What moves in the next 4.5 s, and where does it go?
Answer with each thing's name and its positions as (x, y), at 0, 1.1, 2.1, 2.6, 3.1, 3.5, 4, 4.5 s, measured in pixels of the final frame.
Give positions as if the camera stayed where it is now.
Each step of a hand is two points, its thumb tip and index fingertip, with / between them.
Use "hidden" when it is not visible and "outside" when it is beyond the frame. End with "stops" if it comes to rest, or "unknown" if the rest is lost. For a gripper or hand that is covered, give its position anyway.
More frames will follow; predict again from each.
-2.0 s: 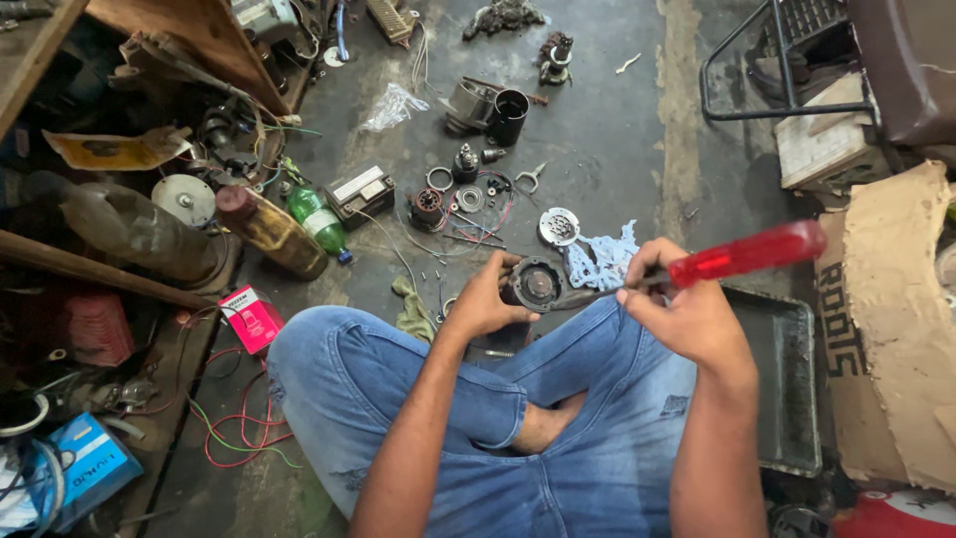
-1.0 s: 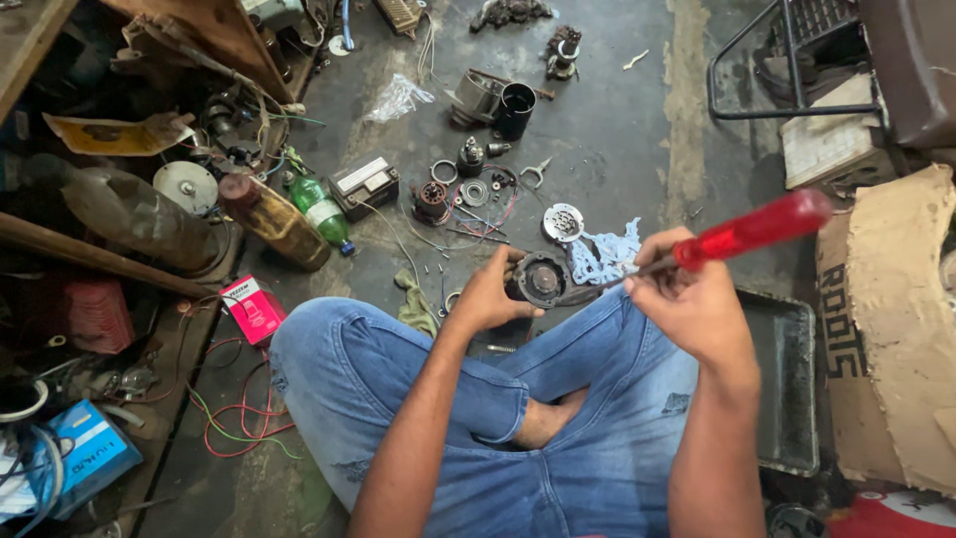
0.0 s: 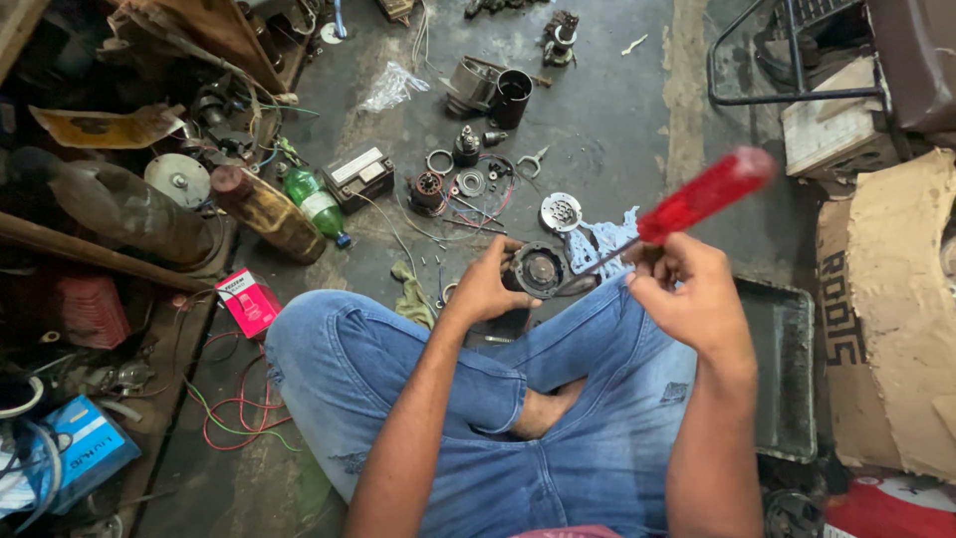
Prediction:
red-handled screwdriver: (666, 218) (648, 181) (629, 188) (659, 200) (644, 195) (641, 185) (634, 191) (628, 198)
right hand: (627, 270)/(633, 239) (573, 218)/(570, 220) (558, 233)/(563, 227) (768, 181)/(762, 120) (721, 148)/(678, 156) (701, 135)/(652, 168) (767, 120)/(666, 164) (760, 140)/(657, 168)

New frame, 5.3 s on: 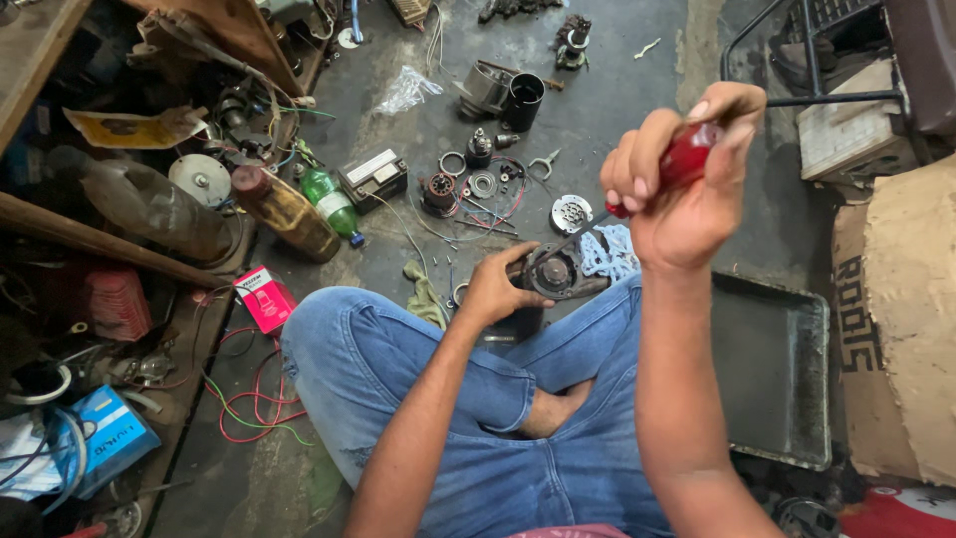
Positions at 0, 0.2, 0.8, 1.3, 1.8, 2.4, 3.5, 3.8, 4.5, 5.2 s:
red-handled screwdriver: (645, 184) (648, 190) (640, 189) (648, 191) (640, 195) (650, 190) (625, 176) (645, 192) (615, 227) (607, 251)
round dark metal motor housing: (551, 272) (551, 272) (553, 270) (555, 270) (555, 272) (553, 271) (552, 275) (552, 275) (541, 289) (537, 289)
right hand: (783, 123)/(688, 140) (774, 117)/(662, 173) (588, 194)/(594, 182) (593, 209)/(620, 177) (573, 205)/(576, 196) (582, 203)/(588, 203) (578, 233)/(574, 216) (575, 213)/(578, 195) (556, 256)/(555, 222) (545, 277)/(557, 258)

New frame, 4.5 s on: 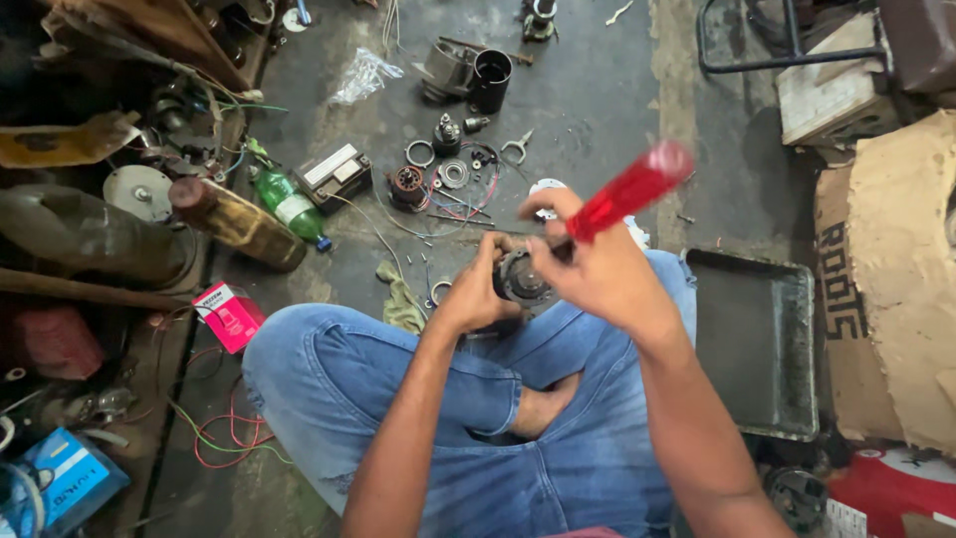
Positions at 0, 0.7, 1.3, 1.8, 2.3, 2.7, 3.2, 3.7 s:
red-handled screwdriver: (593, 217) (587, 243) (639, 225) (674, 233) (677, 255) (667, 248) (646, 229) (642, 222)
left hand: (523, 312)/(507, 244) (523, 308)/(509, 241) (536, 313)/(518, 239) (540, 312)/(518, 238) (535, 312)/(527, 239) stops
right hand: (533, 251)/(529, 216) (523, 275)/(534, 253) (545, 253)/(557, 239) (568, 262)/(576, 244) (570, 269)/(576, 252) (566, 258)/(575, 227) (559, 258)/(566, 228) (560, 252)/(568, 227)

